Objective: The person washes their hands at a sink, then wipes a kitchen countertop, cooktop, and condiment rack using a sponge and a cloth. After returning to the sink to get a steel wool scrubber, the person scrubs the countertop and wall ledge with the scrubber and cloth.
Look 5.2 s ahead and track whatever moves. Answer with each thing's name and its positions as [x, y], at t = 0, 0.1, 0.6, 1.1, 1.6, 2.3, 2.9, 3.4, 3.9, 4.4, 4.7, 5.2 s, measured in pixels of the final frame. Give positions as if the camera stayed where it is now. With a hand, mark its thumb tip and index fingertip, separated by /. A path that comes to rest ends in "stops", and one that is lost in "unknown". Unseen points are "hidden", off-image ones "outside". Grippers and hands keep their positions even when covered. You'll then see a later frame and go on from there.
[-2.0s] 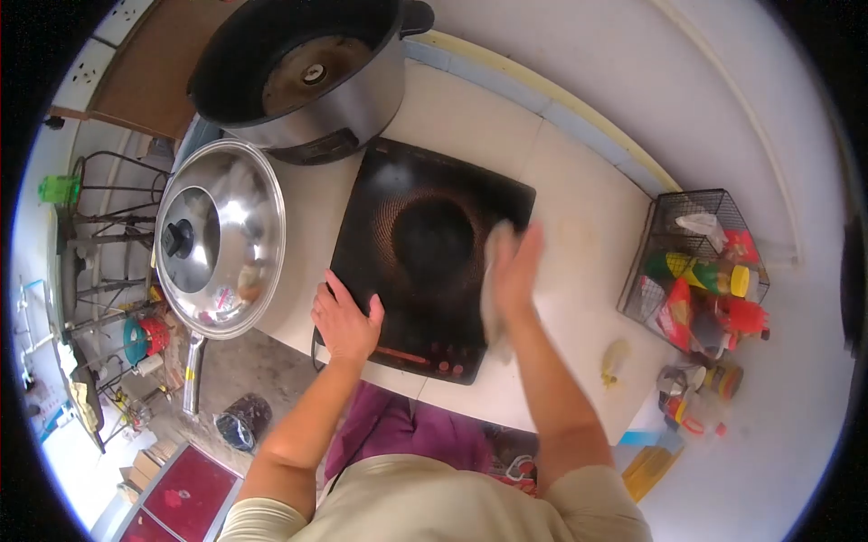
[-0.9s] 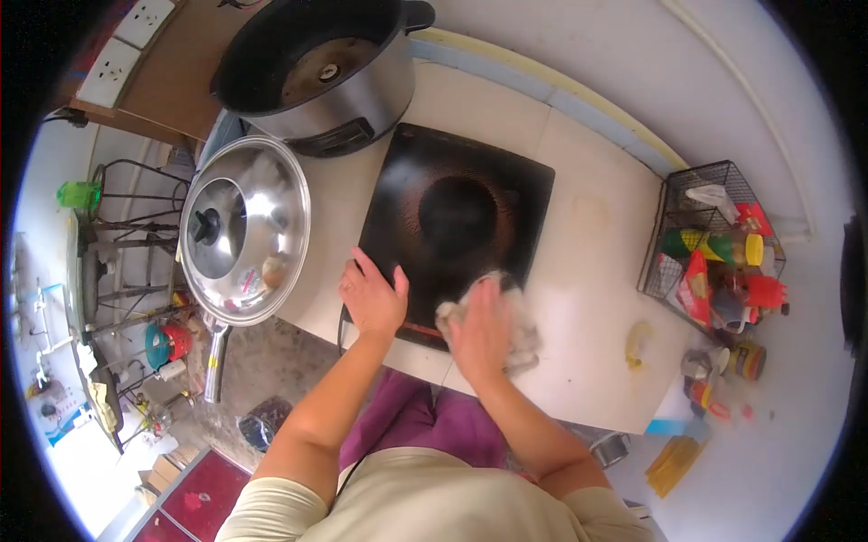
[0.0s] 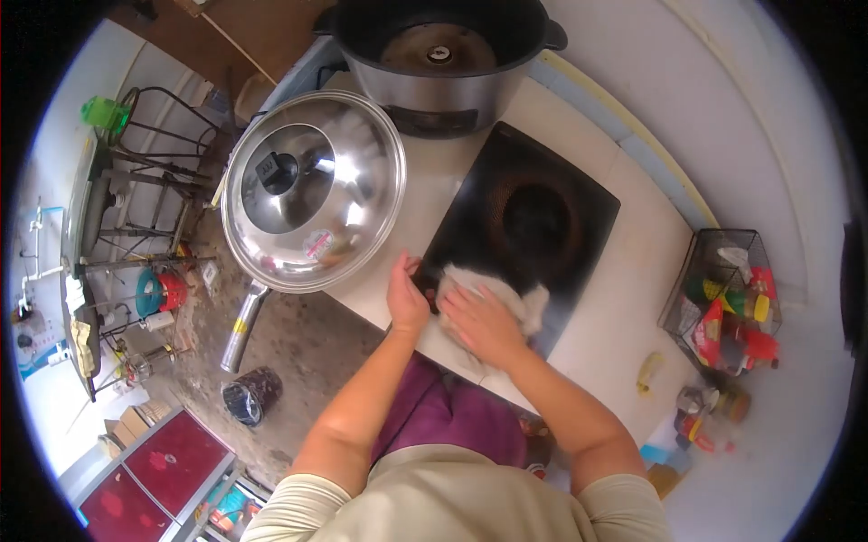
grey-beige cleaning cloth: [496, 309] [522, 324] [548, 310] [568, 283] [551, 317] [445, 263] [600, 405] [607, 395] [647, 396] [656, 374] [640, 416] [641, 414]
black induction cooktop: [522, 236] [523, 235] [538, 213] [555, 175] stops
yellow and grey sponge: [650, 371] [650, 371] [650, 371] [650, 371] [650, 371] [650, 371] [650, 371] [650, 371] [650, 360] [646, 340] [667, 343] [657, 336]
left hand: [407, 272]/[405, 250] [409, 271]/[406, 250] [447, 240]/[440, 224] [471, 176]/[464, 174] [427, 284]/[418, 262] [407, 268]/[409, 247] [441, 314]/[462, 286] [616, 383]/[636, 380] [636, 365]/[644, 360] [630, 349]/[642, 343] [656, 350]/[668, 343] [639, 352]/[652, 340]
right hand: [461, 329]/[447, 300] [497, 347]/[482, 320] [542, 302]/[546, 276] [597, 239]/[604, 226] [542, 329]/[580, 302] [442, 292]/[435, 259] [596, 399]/[612, 389] [599, 402]/[619, 387] [642, 401]/[658, 393] [654, 383]/[672, 376] [637, 421]/[657, 411] [642, 419]/[660, 412]

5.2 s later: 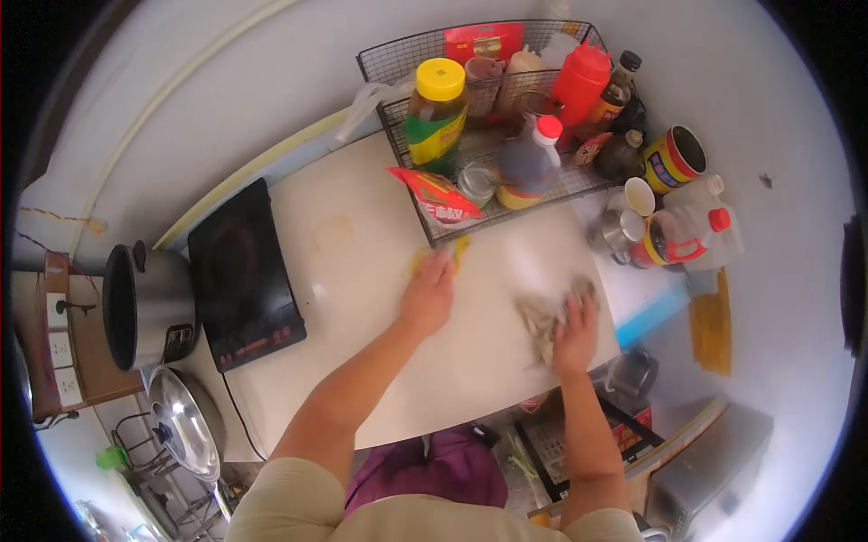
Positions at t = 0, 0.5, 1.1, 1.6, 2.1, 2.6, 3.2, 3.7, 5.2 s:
grey-beige cleaning cloth: [551, 322] [564, 308] stops
yellow and grey sponge: [442, 257] [461, 322] [361, 240] [351, 218] [342, 198] [315, 267] [316, 221] [337, 188] [428, 318]
left hand: [446, 291]/[446, 264] [435, 337]/[450, 320] [349, 354]/[342, 324] [355, 356]/[346, 322] [350, 353]/[344, 322] [355, 356]/[344, 322] [353, 356]/[343, 324] [350, 355]/[340, 329] [405, 352]/[404, 323]
right hand: [561, 325]/[572, 296] [497, 332]/[508, 298] [353, 236]/[364, 200] [357, 160]/[369, 137] [336, 216]/[336, 187] [320, 268]/[309, 246] [324, 237]/[312, 216] [331, 204]/[332, 173] [426, 337]/[421, 302]

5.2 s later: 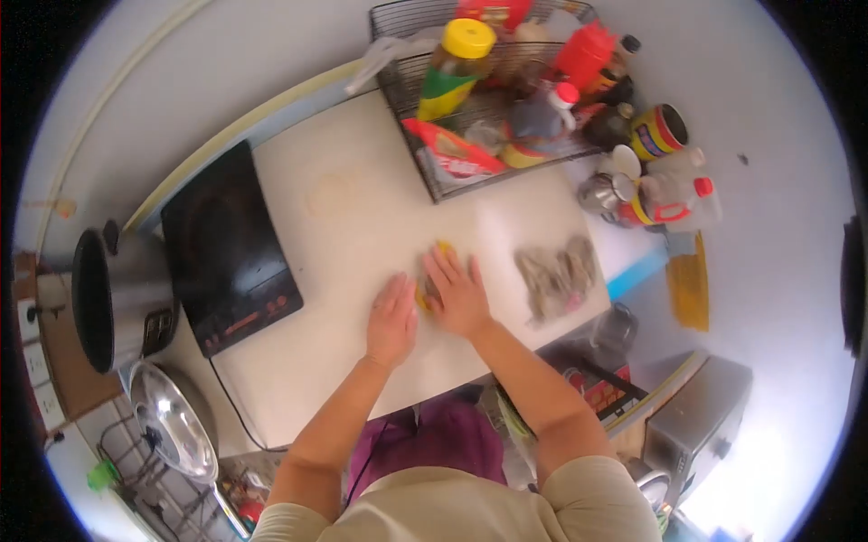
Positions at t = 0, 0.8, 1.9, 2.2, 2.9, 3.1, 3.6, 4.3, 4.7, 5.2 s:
grey-beige cleaning cloth: [556, 278] [620, 255] [657, 254] [627, 270] [600, 269] [577, 265] [552, 269] stops
yellow and grey sponge: [435, 275] [570, 264] [624, 261] [599, 281] [529, 268] [523, 256] [480, 267] [493, 284] stops
small steel lidded pot: [602, 194] [602, 194] [602, 194] [602, 194] [602, 194] [602, 194] [604, 195] [617, 224] stops
left hand: [413, 311]/[411, 281] [569, 283]/[577, 253] [624, 270]/[634, 252] [605, 284]/[616, 266] [537, 287]/[548, 264] [530, 277]/[539, 249] [486, 295]/[494, 265] [461, 308]/[474, 286] [435, 170]/[417, 152] [435, 168]/[418, 151]
right hand: [432, 294]/[428, 259] [597, 269]/[615, 249] [655, 252]/[663, 244] [624, 280]/[632, 263] [591, 277]/[599, 259] [565, 269]/[576, 249] [599, 224]/[604, 223] [592, 263]/[602, 259] [534, 227]/[548, 208] [562, 181]/[571, 174]

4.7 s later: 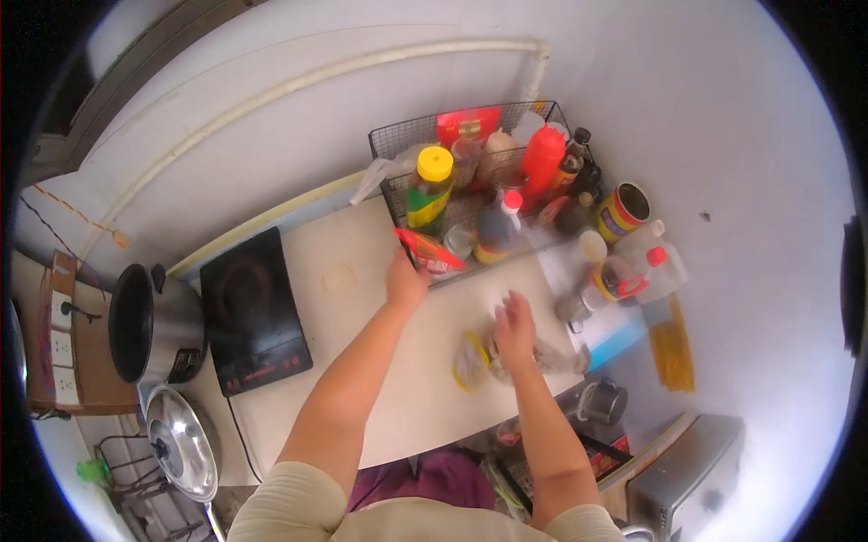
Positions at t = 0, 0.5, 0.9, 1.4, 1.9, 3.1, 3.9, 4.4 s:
black wire condiment rack with bottles: [483, 190] [481, 189] [481, 191] [469, 203] [431, 225] [430, 225] [440, 232] [445, 227]
left hand: [421, 266]/[408, 251] [421, 265]/[409, 251] [421, 263]/[406, 247] [416, 283]/[397, 262] [367, 309]/[353, 289] [361, 306]/[355, 286] [345, 303]/[342, 284] [340, 274]/[334, 250]
right hand: [499, 311]/[512, 295] [528, 271]/[538, 264] [522, 243]/[529, 245] [512, 258]/[523, 260] [476, 300]/[487, 297] [528, 267]/[545, 265] [562, 259]/[573, 251] [548, 191]/[549, 192]

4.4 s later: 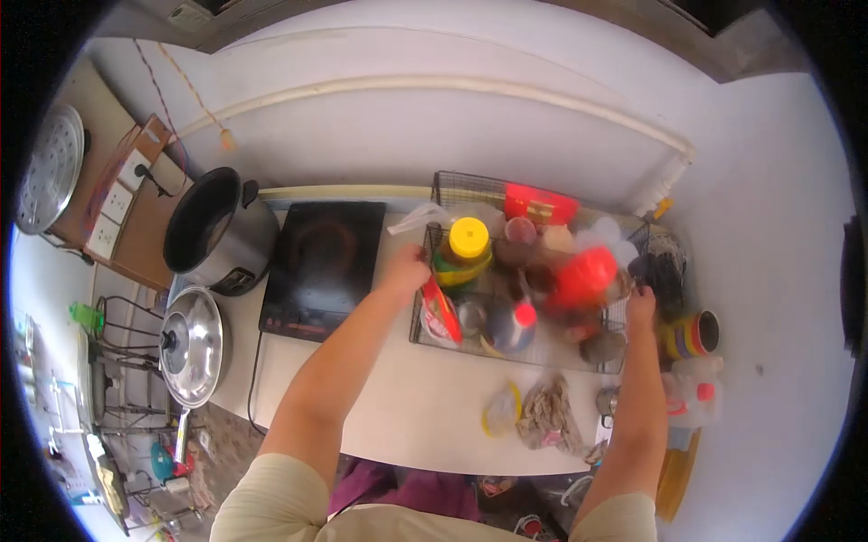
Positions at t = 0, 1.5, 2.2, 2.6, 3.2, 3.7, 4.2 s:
black wire condiment rack with bottles: [529, 278] [486, 325] [330, 411] [314, 416] [310, 391] [306, 389] [294, 378]
left hand: [420, 278]/[423, 254] [361, 324]/[353, 304] [214, 411]/[202, 387] [216, 408]/[208, 389] [216, 381]/[208, 367] [193, 389]/[193, 384] [370, 475]/[381, 465]
right hand: [634, 287]/[634, 288] [610, 326]/[630, 311] [462, 430]/[466, 441] [410, 445]/[417, 450] [400, 415]/[406, 417] [395, 423]/[406, 417] [409, 436]/[423, 426]

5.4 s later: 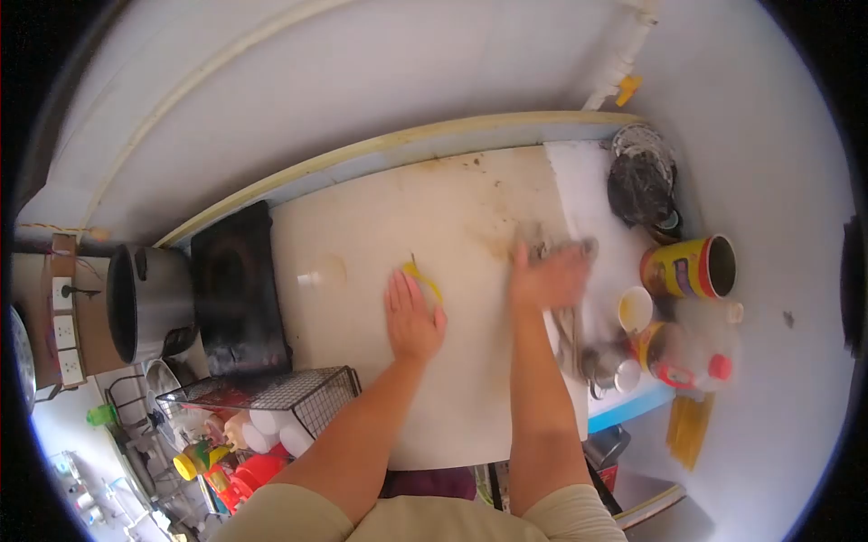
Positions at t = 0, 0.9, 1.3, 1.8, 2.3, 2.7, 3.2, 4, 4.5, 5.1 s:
grey-beige cleaning cloth: [562, 278] [509, 182] [448, 223] [530, 230] [466, 275] [449, 280] [440, 203] [531, 118] [518, 152] [411, 231]
right hand: [523, 241]/[580, 245] [486, 162]/[502, 149] [423, 213]/[421, 206] [557, 215]/[562, 208] [469, 283]/[468, 264] [465, 278]/[461, 266] [461, 206]/[463, 189] [528, 128]/[523, 105] [507, 154]/[539, 146] [422, 228]/[413, 221]

